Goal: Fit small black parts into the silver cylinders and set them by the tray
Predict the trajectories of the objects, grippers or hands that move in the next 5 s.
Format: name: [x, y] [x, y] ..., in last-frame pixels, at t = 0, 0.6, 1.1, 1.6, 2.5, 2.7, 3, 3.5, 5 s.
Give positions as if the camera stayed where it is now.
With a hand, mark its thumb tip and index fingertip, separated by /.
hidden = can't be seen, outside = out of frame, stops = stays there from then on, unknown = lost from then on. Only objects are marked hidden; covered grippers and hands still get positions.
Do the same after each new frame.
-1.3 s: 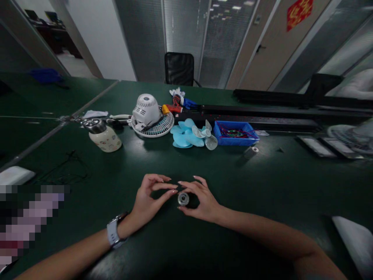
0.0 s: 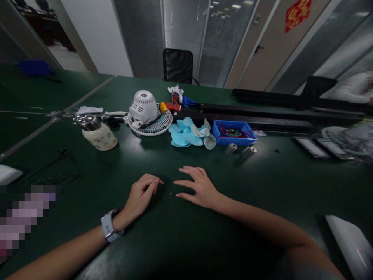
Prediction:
silver metal cylinder: [249, 153] [249, 153] [250, 154] [250, 154] [174, 205] [177, 202] [202, 192] [251, 151] [251, 152]
left hand: [157, 180]/[153, 195] [156, 180]/[159, 192] [156, 177]/[162, 182] [159, 178]/[162, 185] [169, 203]/[164, 206] [163, 194]/[156, 193] [168, 196]/[167, 183] [157, 179]/[162, 179] [159, 180]/[163, 182]
right hand: [182, 193]/[178, 181] [237, 144]/[237, 142] [235, 146]/[235, 144] [243, 158]/[248, 150] [171, 215]/[168, 188] [173, 215]/[171, 186] [198, 200]/[198, 180] [244, 152]/[255, 143] [257, 145]/[258, 144]

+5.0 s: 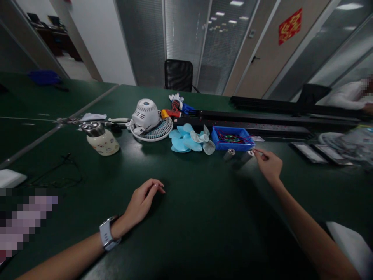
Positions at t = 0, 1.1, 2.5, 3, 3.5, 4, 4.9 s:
silver metal cylinder: [230, 155] [231, 154] [183, 209] [226, 162] [233, 154] stops
left hand: [159, 184]/[163, 186] [159, 184]/[163, 187] [167, 199]/[167, 186] [165, 188]/[166, 179] [158, 183]/[164, 183] [158, 185]/[164, 189] [159, 186]/[165, 189]
right hand: [255, 150]/[255, 149] [226, 156]/[234, 150] [174, 221]/[188, 209] [218, 164]/[227, 166] [213, 171]/[219, 159] [171, 202]/[169, 195] [238, 147]/[238, 147]

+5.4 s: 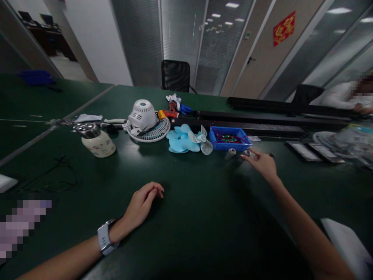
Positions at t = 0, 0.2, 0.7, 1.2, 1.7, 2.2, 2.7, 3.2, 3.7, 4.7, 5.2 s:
silver metal cylinder: [230, 154] [230, 154] [230, 154] [230, 154] [230, 154] [230, 154] [230, 154] [230, 154] [230, 154] [230, 154] [203, 177]
silver metal cylinder: [246, 156] [246, 156] [204, 197] [175, 212] [192, 200] [247, 157] stops
left hand: [157, 188]/[163, 192] [157, 188]/[163, 192] [165, 200]/[171, 192] [170, 212]/[177, 205] [163, 196]/[163, 183] [157, 186]/[156, 179] [154, 184]/[153, 182] [153, 186]/[151, 185] [154, 186]/[152, 185] [154, 189]/[153, 190] [162, 194]/[163, 189]
right hand: [242, 154]/[249, 149] [243, 154]/[249, 153] [205, 205]/[204, 189] [170, 226]/[175, 207] [189, 209]/[196, 199] [244, 155]/[250, 155] [210, 181]/[209, 168] [180, 188]/[178, 182] [255, 151]/[256, 152] [231, 156]/[239, 151] [200, 182]/[204, 175]

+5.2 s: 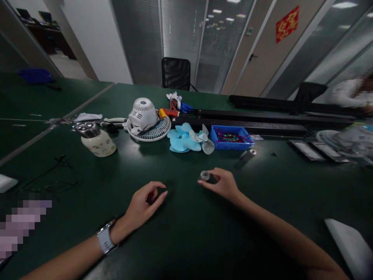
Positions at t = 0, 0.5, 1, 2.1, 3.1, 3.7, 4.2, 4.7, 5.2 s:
silver metal cylinder: [205, 177] [173, 205] [177, 206] [229, 151] stops
silver metal cylinder: [249, 156] [249, 156] [249, 156] [249, 156] [249, 156] [249, 156] [248, 160] [180, 198] [179, 200]
left hand: [164, 195]/[164, 189] [169, 206]/[175, 200] [164, 201]/[168, 196] [154, 189]/[159, 185] [155, 190]/[159, 190] [155, 190]/[160, 190] [158, 192]/[163, 191] [168, 204]/[174, 190] [171, 211]/[174, 198]
right hand: [202, 182]/[206, 174] [169, 215]/[172, 201] [172, 218]/[176, 202] [197, 181]/[196, 168] [234, 142]/[235, 145] [244, 148]/[253, 140] [243, 161]/[246, 163] [180, 209]/[179, 192] [177, 209]/[175, 194]

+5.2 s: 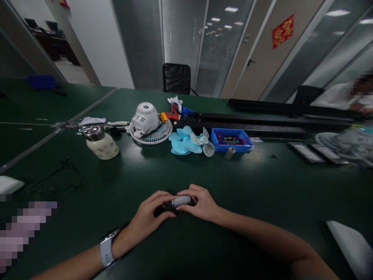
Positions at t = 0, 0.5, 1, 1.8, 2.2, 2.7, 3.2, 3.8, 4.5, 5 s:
silver metal cylinder: [181, 201] [181, 201] [184, 198] [229, 173] [247, 157] stops
left hand: [173, 212]/[176, 199] [168, 203]/[169, 197] [162, 198]/[156, 198] [164, 201]/[167, 191] [164, 201]/[167, 192] [162, 192]/[162, 187] [162, 193]/[163, 188] [164, 195]/[165, 191] stops
right hand: [179, 210]/[177, 196] [179, 210]/[178, 194] [180, 209]/[181, 194] [226, 177]/[227, 169] [244, 157]/[248, 155] [182, 203]/[175, 197] [224, 166]/[221, 161] [249, 151]/[252, 150] [245, 154]/[256, 148] [228, 150]/[234, 141]

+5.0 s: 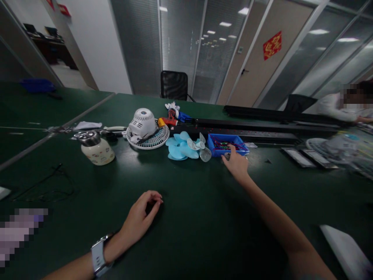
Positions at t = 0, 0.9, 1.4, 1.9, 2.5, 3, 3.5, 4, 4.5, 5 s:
silver metal cylinder: [227, 157] [176, 210] [176, 211] [219, 167] [226, 160] stops
left hand: [160, 202]/[162, 199] [170, 213]/[175, 202] [160, 213]/[159, 198] [162, 214]/[159, 196] [150, 197]/[153, 196] [147, 197]/[151, 199] stops
right hand: [224, 155]/[230, 147] [171, 222]/[170, 191] [169, 224]/[170, 202] [214, 171]/[215, 164] [202, 184]/[202, 168] [181, 194]/[179, 190] [232, 153]/[231, 153] [231, 154]/[232, 153] [239, 157]/[243, 151] [236, 167]/[241, 168]

